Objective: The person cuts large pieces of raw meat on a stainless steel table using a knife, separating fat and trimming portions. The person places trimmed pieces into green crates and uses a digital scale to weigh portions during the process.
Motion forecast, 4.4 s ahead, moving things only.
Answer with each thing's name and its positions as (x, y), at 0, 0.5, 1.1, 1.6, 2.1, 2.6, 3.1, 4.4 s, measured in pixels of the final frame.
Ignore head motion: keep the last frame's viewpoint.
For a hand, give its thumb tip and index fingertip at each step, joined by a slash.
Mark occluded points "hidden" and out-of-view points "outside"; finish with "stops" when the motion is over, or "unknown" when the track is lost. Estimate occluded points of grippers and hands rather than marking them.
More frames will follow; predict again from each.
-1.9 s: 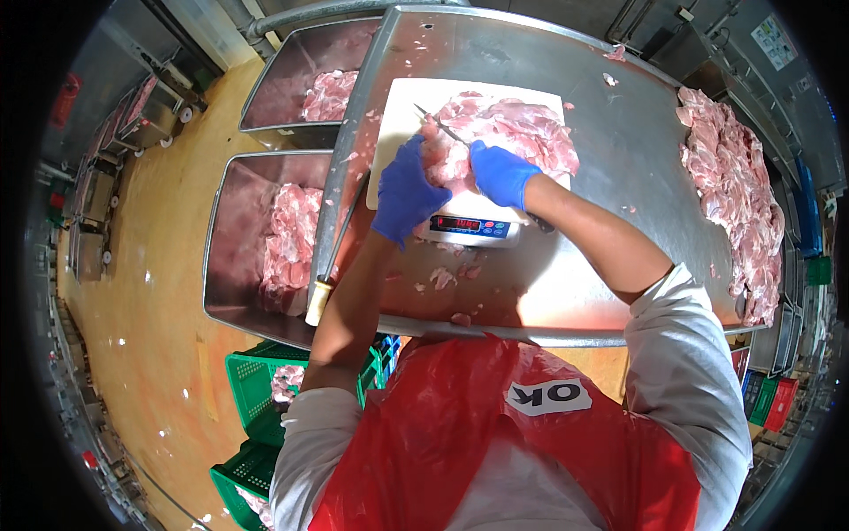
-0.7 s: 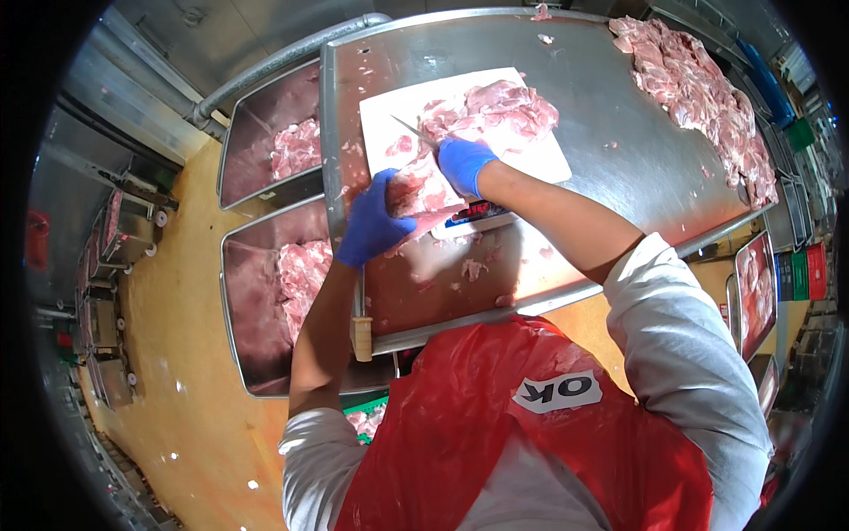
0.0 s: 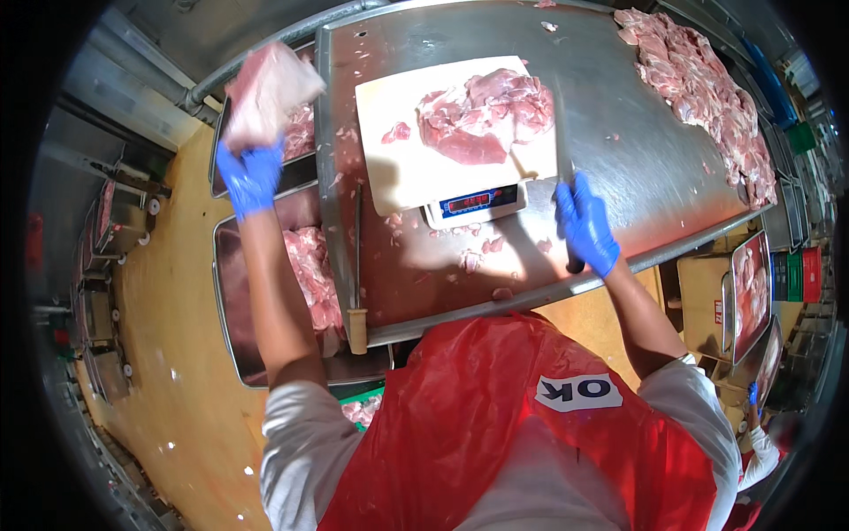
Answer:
black-handled knife: (566, 179) (597, 131) (516, 76) (469, 60) (517, 60) (565, 132) (518, 82) (504, 116)
large cut of raw meat: (484, 115) (484, 115) (466, 102) (454, 103) (473, 103) (486, 110) (475, 108) (471, 101)
left hand: (233, 140)/(251, 121) (384, 130)/(387, 121) (409, 103)/(420, 97) (422, 109)/(401, 96) (427, 126)/(425, 125) (491, 82)/(497, 56) (481, 61)/(479, 60) (457, 117)/(447, 108)
right hand: (560, 189)/(566, 195) (591, 122)/(585, 130) (518, 61)/(509, 66) (460, 61)/(453, 63) (511, 60)/(502, 59) (560, 134)/(556, 139) (507, 78)/(507, 89) (507, 134)/(506, 141)

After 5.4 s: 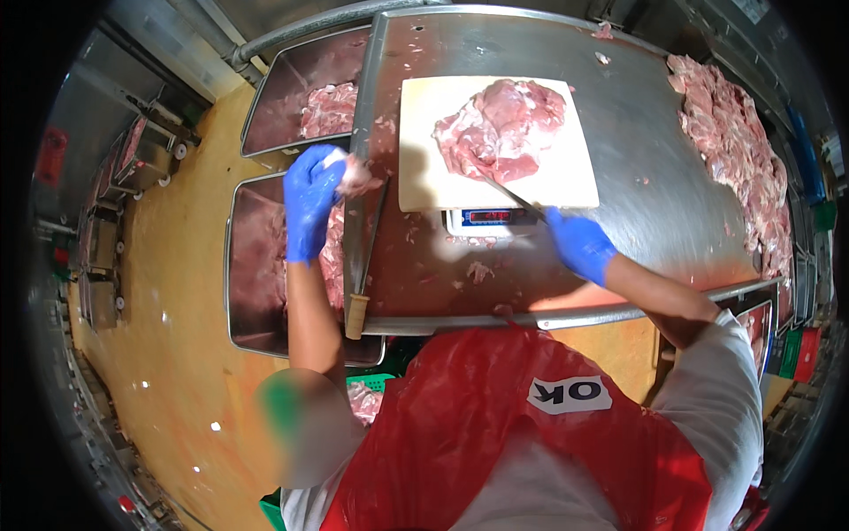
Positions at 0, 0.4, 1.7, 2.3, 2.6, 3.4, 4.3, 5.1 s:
black-handled knife: (532, 210) (585, 190) (511, 161) (530, 207) (533, 182) (532, 212) (520, 226) (610, 153)
large cut of raw meat: (499, 130) (499, 130) (499, 130) (499, 130) (506, 129) (511, 142) (505, 148) (512, 146)
fist-sized fatty meat trimming: (353, 174) (270, 117) hidden hidden hidden hidden hidden hidden
strip of trimmed meat: hidden hidden hidden hidden hidden hidden (466, 198) (406, 286)
left hand: (346, 161)/(347, 157) (241, 110)/(253, 103) (325, 411)/(319, 408) (440, 182)/(436, 174) (472, 166)/(466, 161) (495, 210)/(489, 208) (463, 206)/(456, 206) (400, 285)/(396, 270)
right hand: (548, 228)/(551, 219) (577, 216)/(582, 206) (519, 183)/(518, 172) (545, 226)/(547, 214) (550, 222)/(552, 202) (546, 247)/(551, 235) (537, 252)/(540, 240) (606, 151)/(597, 159)

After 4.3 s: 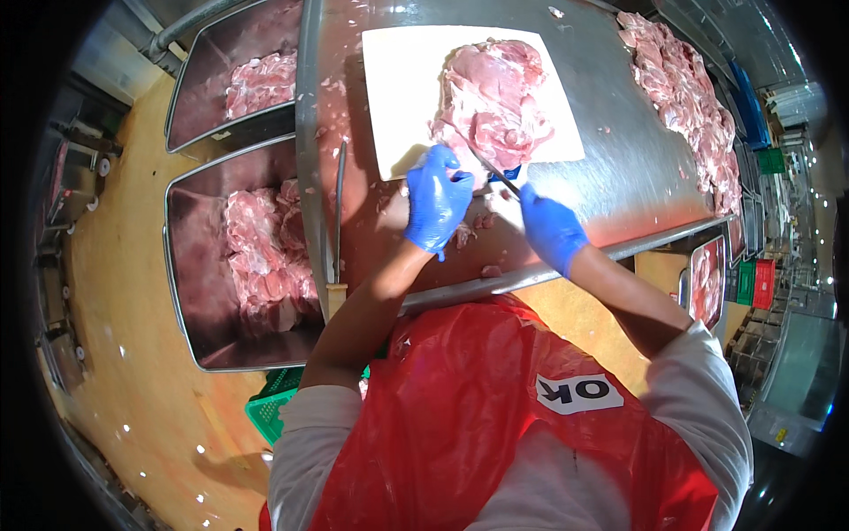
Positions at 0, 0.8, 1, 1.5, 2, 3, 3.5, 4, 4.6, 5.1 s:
black-handled knife: (508, 185) (595, 109) (569, 67) (513, 51) (553, 72) (568, 83) (535, 61) (533, 54) (496, 100) (560, 119)
large cut of raw meat: (492, 104) (499, 101) (499, 101) (482, 101) (506, 99) (511, 104) (500, 94) (496, 95) (500, 97) (534, 108)
strip of trimmed meat: (464, 159) (390, 264) (404, 252) stops
left hand: (453, 169)/(447, 169) (382, 264)/(375, 248) (473, 205)/(437, 160) (459, 145)/(422, 82) (474, 128)/(444, 69) (485, 125)/(456, 80) (454, 93)/(463, 91) (445, 75)/(462, 65) (470, 74)/(475, 58) (447, 61)/(395, 33)
right hand: (529, 210)/(530, 198) (593, 107)/(582, 114) (565, 52)/(549, 55) (527, 63)/(510, 72) (556, 82)/(539, 88) (573, 77)/(553, 78) (539, 67)/(527, 75) (534, 60)/(526, 68) (496, 125)/(483, 135) (562, 125)/(549, 128)

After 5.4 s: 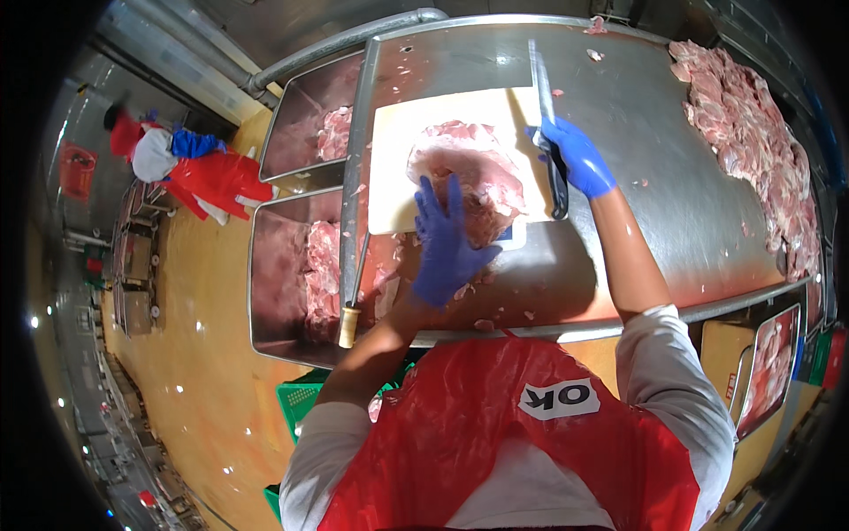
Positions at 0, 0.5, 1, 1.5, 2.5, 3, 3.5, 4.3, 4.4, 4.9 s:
black-handled knife: (548, 130) (471, 117) (475, 119) (497, 121) (515, 195) (449, 189) (567, 206) (586, 209) (606, 216) (630, 172)
large cut of raw meat: (467, 179) (431, 151) (443, 153) (442, 150) (458, 149) (463, 153) (464, 160) stops
small thin meat trimming: hidden hidden hidden hidden hidden hidden hidden (396, 257) (391, 274) (396, 296)
left hand: (491, 241)/(449, 174) (420, 183)/(373, 141) (419, 133)/(393, 119) (401, 115)/(383, 102) (447, 87)/(449, 113) (473, 133)/(453, 136) (428, 185)/(422, 172) (407, 262)/(403, 249) (395, 277)/(391, 262) (312, 181)/(307, 168)
right hand: (543, 121)/(531, 132) (462, 115)/(460, 125) (468, 111)/(466, 125) (491, 113)/(483, 124) (528, 212)/(537, 210) (468, 201)/(467, 194) (586, 235)/(580, 221) (607, 215)/(605, 210) (622, 219)/(620, 215) (624, 178)/(618, 191)

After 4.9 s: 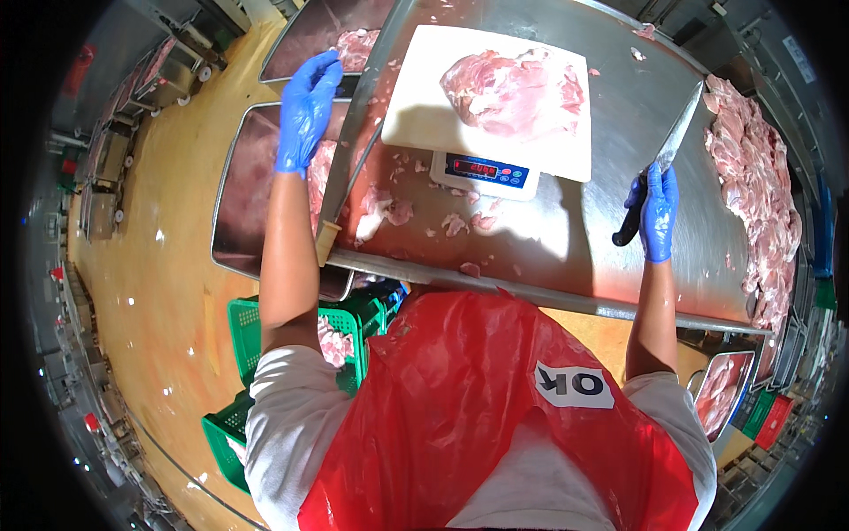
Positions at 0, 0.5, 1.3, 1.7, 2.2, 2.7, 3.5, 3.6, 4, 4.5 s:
black-handled knife: (661, 162) (624, 119) (593, 102) (589, 107) (583, 107) (582, 100) (562, 78) (545, 86) (451, 126) (328, 125)
large cut of raw meat: (512, 93) (521, 98) (510, 101) (512, 98) (530, 101) (517, 98) (524, 98) (514, 112) (458, 153) (300, 195)
left hand: (341, 70)/(337, 58) (460, 78)/(459, 73) (466, 48)/(475, 38) (462, 63)/(469, 57) (532, 61)/(540, 46) (488, 72)/(473, 48) (504, 63)/(480, 49) (490, 68)/(465, 54) (356, 134)/(356, 117) (231, 219)/(226, 212)
right hand: (654, 166)/(644, 175) (624, 113)/(613, 109) (592, 90)/(580, 93) (594, 94)/(581, 97) (586, 94)/(577, 98) (583, 91)/(572, 98) (563, 71)/(552, 77) (547, 78)/(535, 78) (450, 116)/(436, 119) (324, 123)/(319, 129)

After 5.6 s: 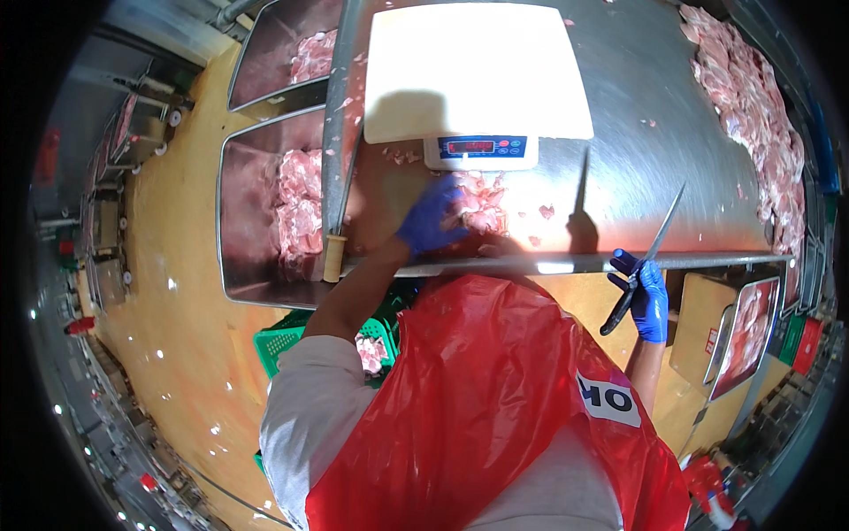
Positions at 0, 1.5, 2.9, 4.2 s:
black-handled knife: (643, 263) (630, 235) (641, 285) (643, 284)
handful of meat scraps: (478, 203) (284, 13) hidden hidden
bunch of tiny meat and fat bits: hidden (486, 208) (487, 239) (520, 224)
left hand: (457, 222)/(451, 185) (252, 65)/(254, 81) (468, 251)/(493, 209) (513, 235)/(507, 229)
right hand: (650, 266)/(635, 263) (635, 234)/(620, 238) (646, 285)/(634, 282) (651, 286)/(638, 273)

